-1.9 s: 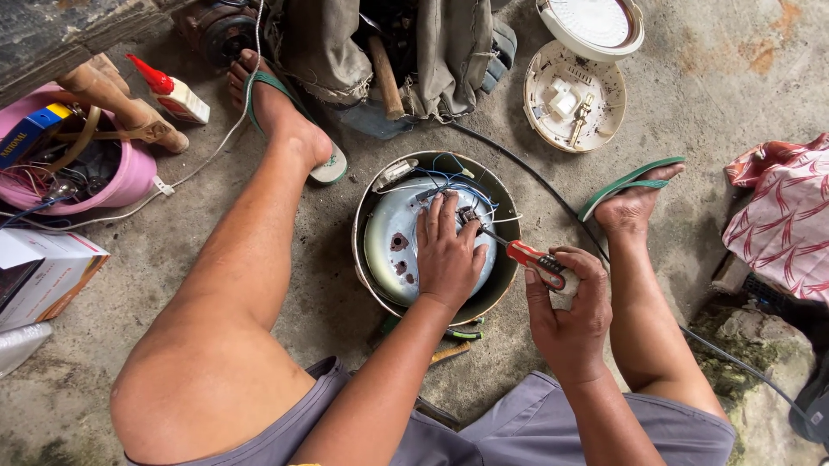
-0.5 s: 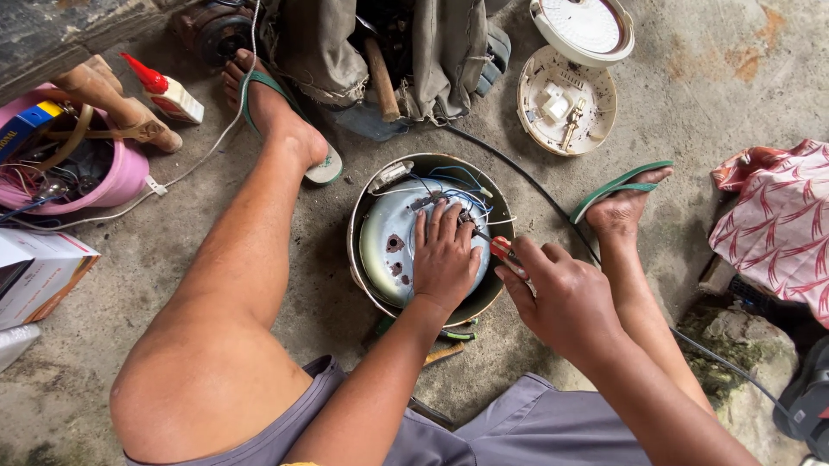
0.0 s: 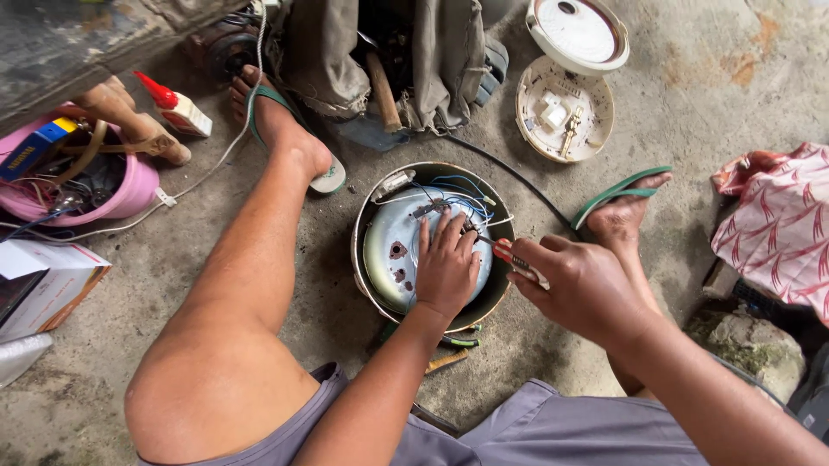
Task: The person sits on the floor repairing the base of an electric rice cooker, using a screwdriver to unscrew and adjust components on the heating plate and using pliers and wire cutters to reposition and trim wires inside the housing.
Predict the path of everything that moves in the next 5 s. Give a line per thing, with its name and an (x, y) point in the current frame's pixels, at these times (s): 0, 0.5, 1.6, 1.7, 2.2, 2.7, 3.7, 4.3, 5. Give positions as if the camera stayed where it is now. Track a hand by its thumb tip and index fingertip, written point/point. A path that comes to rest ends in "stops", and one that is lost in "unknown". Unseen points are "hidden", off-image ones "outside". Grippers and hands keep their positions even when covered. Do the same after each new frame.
red flag-patterned screwdriver: (506, 252) (502, 247) (498, 257) (503, 258) (494, 260) (500, 265) (530, 281) (501, 238) (505, 218)
rice cooker housing with heating plate and wires: (433, 247) (431, 249) (428, 260) (429, 262) (430, 260) (439, 261) (420, 255) (412, 246) (424, 256)
left hand: (479, 255)/(471, 231) (480, 257)/(472, 235) (480, 232)/(496, 215) (481, 231)/(495, 217) (484, 237)/(492, 206) (488, 238)/(491, 216) (376, 218)/(356, 166) (344, 289)/(312, 251) (406, 249)/(386, 201)
right hand: (514, 278)/(517, 254) (524, 269)/(519, 256) (517, 285)/(514, 268) (518, 280)/(516, 266) (532, 292)/(512, 263) (507, 293)/(508, 278) (526, 312)/(543, 305) (483, 267)/(507, 254) (488, 249)/(509, 235)

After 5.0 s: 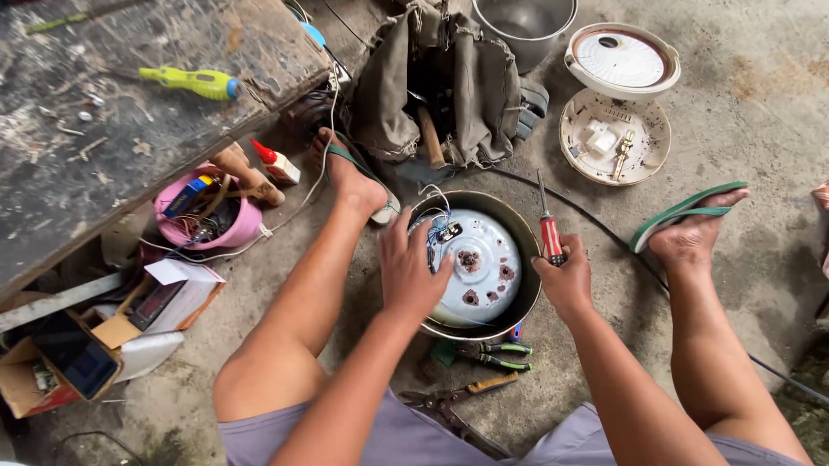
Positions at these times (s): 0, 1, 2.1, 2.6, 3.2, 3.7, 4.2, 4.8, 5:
red flag-patterned screwdriver: (548, 229) (535, 208) (487, 238) (481, 237) (492, 241) (488, 241) (490, 232) stops
left hand: (447, 257)/(426, 218) (427, 238)/(424, 232) (432, 230)/(428, 233) (437, 234)/(430, 235) (435, 235)/(432, 235) stops
right hand: (535, 259)/(554, 245) (539, 226)/(547, 215) (504, 250)/(502, 234) (500, 246)/(495, 233) (514, 251)/(511, 237) (509, 249)/(506, 236) (505, 242)/(499, 224) (525, 234)/(495, 217) (505, 241)/(492, 220)

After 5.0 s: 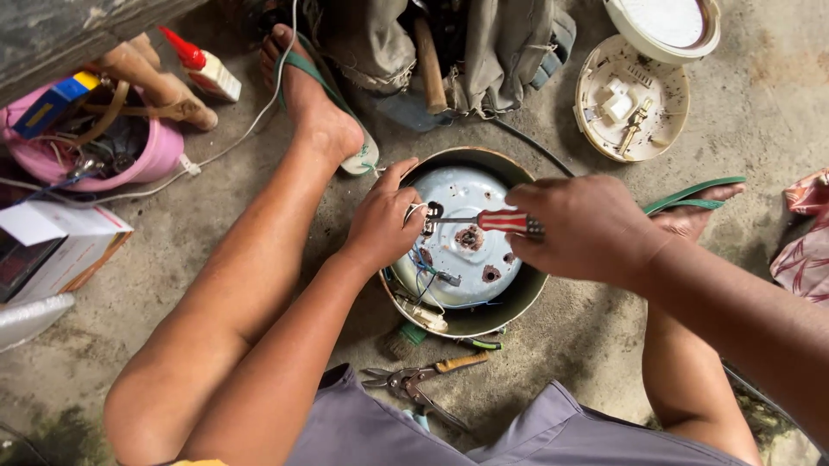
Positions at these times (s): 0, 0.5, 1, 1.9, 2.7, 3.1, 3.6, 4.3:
right hand: (521, 238)/(506, 205) (512, 214)/(516, 189) (500, 206)/(514, 172) (509, 221)/(512, 194) (507, 212)/(521, 190) (516, 239)/(502, 211) (511, 204)/(520, 183) (512, 200)/(527, 179)

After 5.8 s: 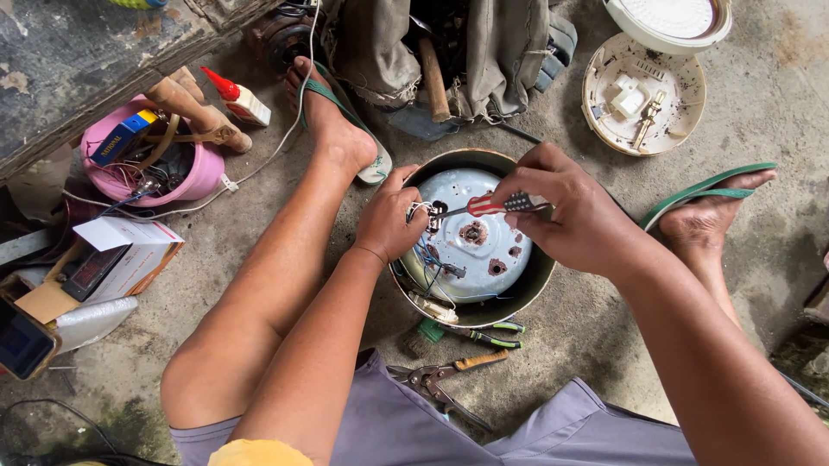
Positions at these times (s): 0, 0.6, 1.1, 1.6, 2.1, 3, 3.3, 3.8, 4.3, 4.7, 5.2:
red flag-patterned screwdriver: (484, 206) (486, 203) (492, 201) (485, 207) (484, 204) (494, 203) (496, 201) (491, 198) (496, 209) (493, 212) (502, 212)
left hand: (421, 210)/(415, 209) (422, 208)/(417, 208) (426, 207)/(418, 208) (424, 209)/(415, 210) (425, 207)/(416, 209) (425, 208)/(417, 209) (425, 207)/(416, 207) (422, 206)/(416, 205) (423, 212)/(427, 199) (427, 209)/(431, 217) (433, 215)/(434, 213)
right hand: (503, 220)/(495, 201) (508, 207)/(511, 183) (507, 206)/(513, 172) (494, 210)/(505, 186) (503, 217)/(500, 186) (524, 194)/(538, 182) (511, 192)/(527, 167) (517, 211)/(513, 174) (517, 204)/(527, 175) (505, 214)/(526, 182) (525, 227)/(523, 199)

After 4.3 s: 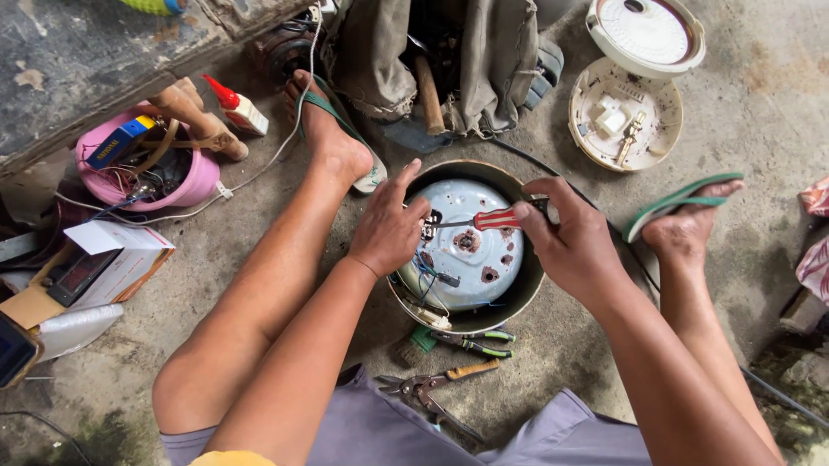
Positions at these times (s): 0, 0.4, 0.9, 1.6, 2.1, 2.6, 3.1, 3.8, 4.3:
red flag-patterned screwdriver: (491, 220) (488, 222) (497, 222) (509, 273) (486, 319) (480, 362) (503, 363) (504, 334) (494, 336)
rice cooker housing with heating plate and wires: (466, 247) (463, 249) (467, 253) (476, 267) stops
left hand: (419, 223)/(424, 211) (423, 221)/(427, 228) (428, 226)/(430, 224) (426, 236)/(427, 231) (421, 257)/(422, 247) (420, 271)/(428, 258) (406, 253)/(401, 250) (399, 238)/(399, 235) (413, 242)/(414, 245)
right hand: (510, 215)/(519, 188) (499, 224)/(519, 194) (518, 236)/(517, 210) (539, 301)/(535, 277) (516, 360)/(510, 348) (494, 431)/(483, 412) (518, 404)/(533, 384) (528, 361)/(545, 340) (518, 362)/(532, 340)

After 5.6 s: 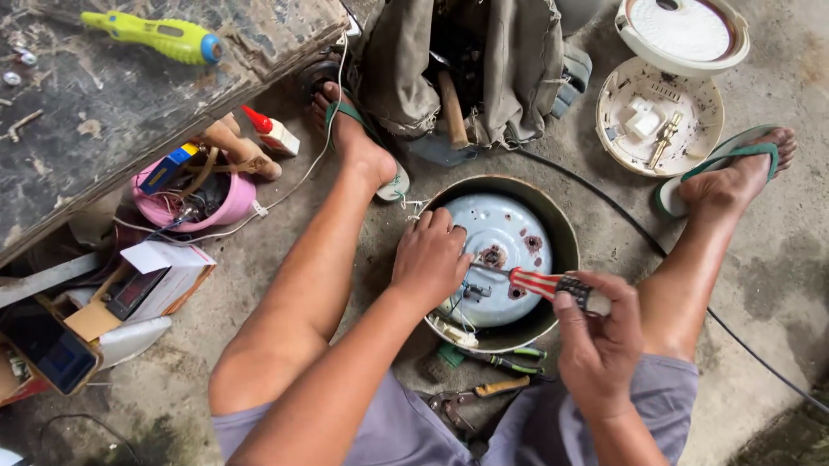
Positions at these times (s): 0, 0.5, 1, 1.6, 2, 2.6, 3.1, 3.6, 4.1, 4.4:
red flag-patterned screwdriver: (530, 280) (525, 259) (524, 237) (517, 231) (514, 234) (516, 245) (512, 245) (484, 237) (503, 233) (513, 236)
left hand: (473, 255)/(464, 244) (450, 260)/(446, 249) (454, 260)/(445, 253) (452, 261)/(442, 244) (448, 256)/(440, 242) (452, 261)/(443, 260) (455, 266)/(445, 264) (453, 263)/(445, 263) (456, 259)/(449, 257) (457, 257)/(451, 255)
right hand: (568, 295)/(588, 279) (562, 266)/(577, 250) (561, 228)/(569, 211) (541, 249)/(523, 230) (545, 246)/(536, 226) (545, 263)/(531, 237) (553, 254)/(528, 228) (514, 230)/(510, 221) (513, 225)/(539, 220) (528, 227)/(545, 201)

